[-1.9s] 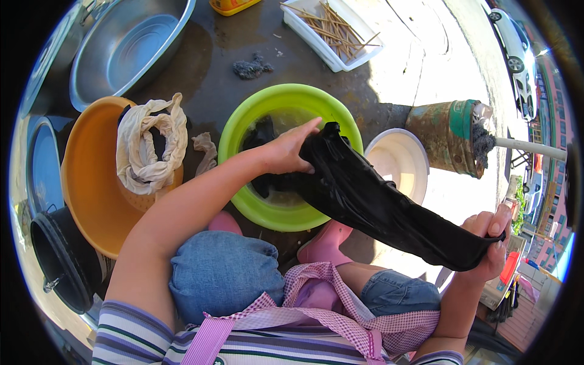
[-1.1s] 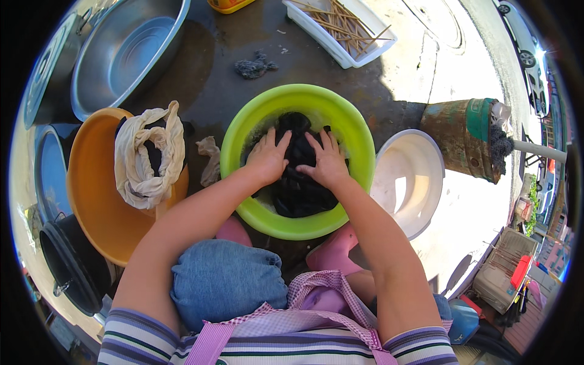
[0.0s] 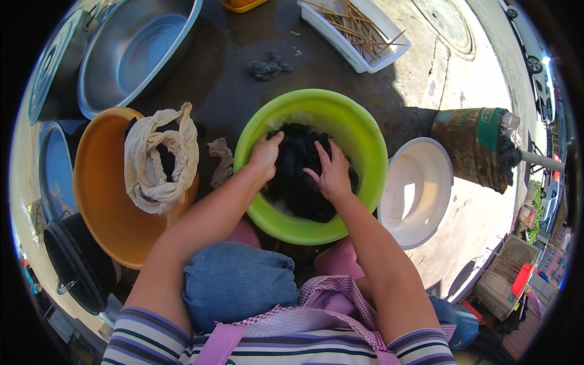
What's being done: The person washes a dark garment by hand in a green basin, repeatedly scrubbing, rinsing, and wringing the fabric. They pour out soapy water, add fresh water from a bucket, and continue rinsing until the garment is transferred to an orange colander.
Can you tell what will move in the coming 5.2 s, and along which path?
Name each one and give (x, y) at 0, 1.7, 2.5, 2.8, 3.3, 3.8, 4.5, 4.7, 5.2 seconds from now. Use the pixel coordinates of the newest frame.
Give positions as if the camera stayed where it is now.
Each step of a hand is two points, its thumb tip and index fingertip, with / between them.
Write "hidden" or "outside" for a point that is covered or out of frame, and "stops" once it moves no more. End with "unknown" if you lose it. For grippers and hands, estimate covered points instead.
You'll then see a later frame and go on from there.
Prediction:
black garment: (299, 173) (317, 178) (300, 170) (308, 173) (323, 163) (332, 174) (315, 179) (304, 174) (307, 168)
left hand: (282, 132)/(276, 131) (312, 137)/(316, 135) (289, 128)/(305, 132) (299, 128)/(307, 136) (311, 156)/(314, 190) (337, 169)/(338, 166) (318, 157)/(310, 161) (300, 133)/(311, 144) (293, 141)/(296, 141)
right hand: (314, 164)/(323, 142) (326, 148)/(329, 138) (272, 169)/(288, 164) (319, 146)/(332, 133) (333, 149)/(345, 145) (356, 175)/(349, 177) (332, 162)/(342, 148) (311, 181)/(317, 148) (325, 149)/(333, 140)

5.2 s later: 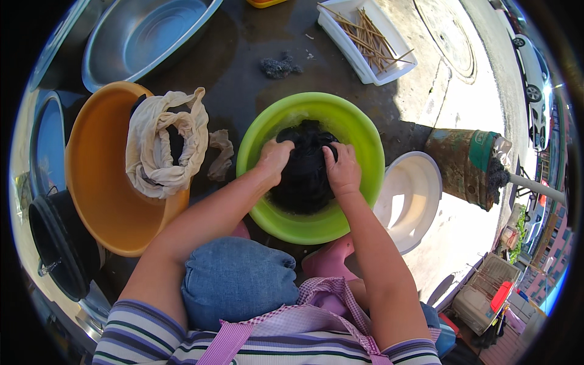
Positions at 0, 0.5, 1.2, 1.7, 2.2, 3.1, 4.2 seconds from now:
black garment: (304, 169) (300, 174) (296, 171) (299, 173) (298, 171) (368, 211) (322, 158)
left hand: (292, 141)/(295, 142) (298, 131)/(305, 136) (287, 138)/(281, 135) (293, 137)/(309, 142) (293, 146)/(283, 138) (327, 169)/(360, 200) (321, 131)/(332, 135)
right hand: (323, 152)/(332, 144) (311, 166)/(322, 141) (312, 170)/(328, 153) (268, 191)/(278, 170) (307, 174)/(327, 151) (371, 264)/(401, 223) (321, 199)/(353, 157)

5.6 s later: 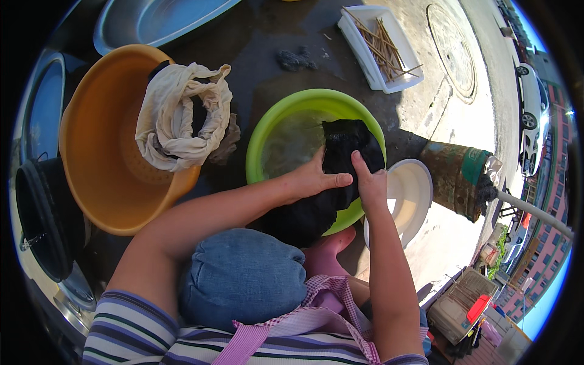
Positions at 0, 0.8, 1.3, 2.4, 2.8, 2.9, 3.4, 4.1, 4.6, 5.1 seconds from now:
black garment: (328, 178) (331, 197) (322, 204) (202, 115) (186, 105) stops
left hand: (355, 182)/(334, 146) (344, 174)/(346, 177) (345, 175)/(340, 177) (225, 98)/(232, 63) (277, 126)/(279, 99) (280, 121)/(286, 99) (276, 188)/(279, 187) (288, 145)/(287, 155) (299, 157)/(306, 152) (294, 143)/(295, 150)
right hand: (354, 153)/(356, 151) (383, 170)/(357, 140) (359, 144)/(348, 152) (364, 175)/(360, 179) (350, 212)/(348, 221) (348, 218)/(351, 224) (336, 195)/(335, 196) (271, 165)/(275, 160) (296, 157)/(300, 152) (302, 171)/(305, 158)

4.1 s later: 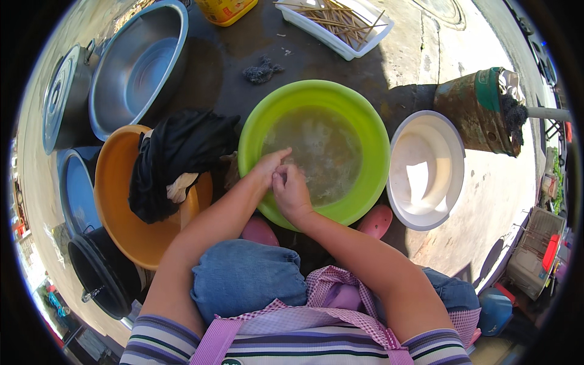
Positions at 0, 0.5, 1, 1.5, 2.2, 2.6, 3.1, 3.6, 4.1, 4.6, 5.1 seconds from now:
green plastic basin: (314, 154) (314, 154) (314, 154) (312, 154) (345, 149) (364, 147) (395, 151) (442, 164) (526, 157) (421, 134) (362, 145)
white plastic basin: (425, 170) (425, 170) (425, 170) (425, 170) (425, 170) (425, 170) (425, 170) (431, 175) (436, 180) (434, 178) (443, 192)
left hand: (290, 150)/(295, 158) (302, 156)/(309, 149) (292, 146)/(296, 152) (255, 110)/(252, 101) (324, 68)/(313, 70) (394, 65)/(378, 64) (488, 110)/(473, 102) (517, 249)/(527, 236) (515, 212)/(539, 204) (391, 64)/(371, 39) (308, 88)/(306, 88)
right hand: (275, 174)/(280, 168) (298, 158)/(302, 152) (302, 170)/(303, 156) (365, 210)/(360, 204) (383, 206)/(376, 196) (380, 208)/(369, 200) (382, 205)/(371, 198) (382, 196)/(372, 182) (378, 183)/(385, 170) (403, 217)/(404, 210) (421, 233)/(422, 226)

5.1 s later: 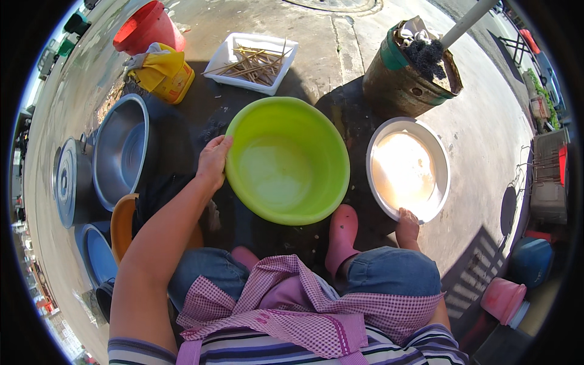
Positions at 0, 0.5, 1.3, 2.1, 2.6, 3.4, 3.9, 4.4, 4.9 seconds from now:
black garment: (162, 196) (162, 196) (157, 209) (246, 195) (261, 170) (247, 174) (224, 206) stops
green plastic basin: (287, 162) (262, 176) stops
white plastic basin: (408, 170) (422, 166) (387, 192) stops
orange plastic tub: (146, 233) (146, 233) (146, 233) (146, 233) (166, 239) (154, 241) stops
beige cloth: hidden hidden (164, 215) (236, 170) (245, 162) (211, 165) (269, 199) stops
left hand: (228, 136)/(231, 136) (186, 161)/(187, 157) (153, 225)/(140, 206) (200, 183)/(199, 159) (225, 208)/(210, 198) (207, 170)/(205, 171) (181, 224)/(179, 208) (153, 306)/(150, 300) (165, 290)/(173, 288)
right hand: (401, 217)/(401, 211) (414, 213)/(421, 199) (368, 165)/(369, 147) (318, 186)/(318, 166) (332, 182)/(332, 169) (341, 177)/(342, 169) (358, 169)/(358, 160) (329, 185)/(327, 168) (285, 214)/(283, 202)

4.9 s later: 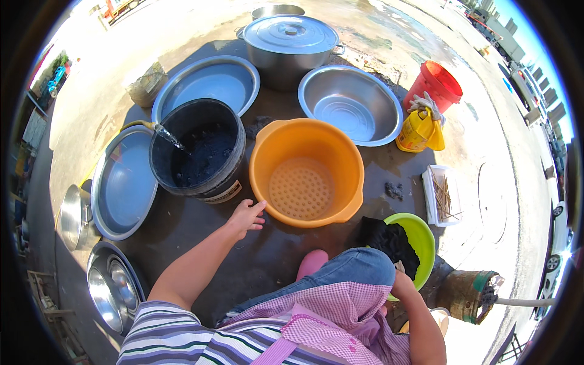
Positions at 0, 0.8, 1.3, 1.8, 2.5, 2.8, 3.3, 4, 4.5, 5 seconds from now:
orange plastic tub: (307, 172) (289, 212) (248, 242) (251, 243) (234, 245) (201, 253) (180, 272) (178, 272) (190, 265) (156, 251)
left hand: (265, 201)/(258, 204) (238, 212)/(240, 203) (200, 221)/(201, 214) (205, 215)/(210, 207) (189, 255)/(187, 250) (153, 236)/(153, 231) (137, 245)/(135, 244) (195, 275)/(180, 268) (183, 257)/(169, 251) (104, 231)/(102, 226)
right hand: (383, 280)/(385, 273) (390, 276)/(392, 269) (391, 281)/(393, 276) (389, 281)/(390, 275) (395, 284)/(398, 280) (401, 276)/(403, 271) (397, 279)/(399, 274) (393, 287)/(396, 280) (394, 288)/(398, 280) (391, 288)/(395, 295)

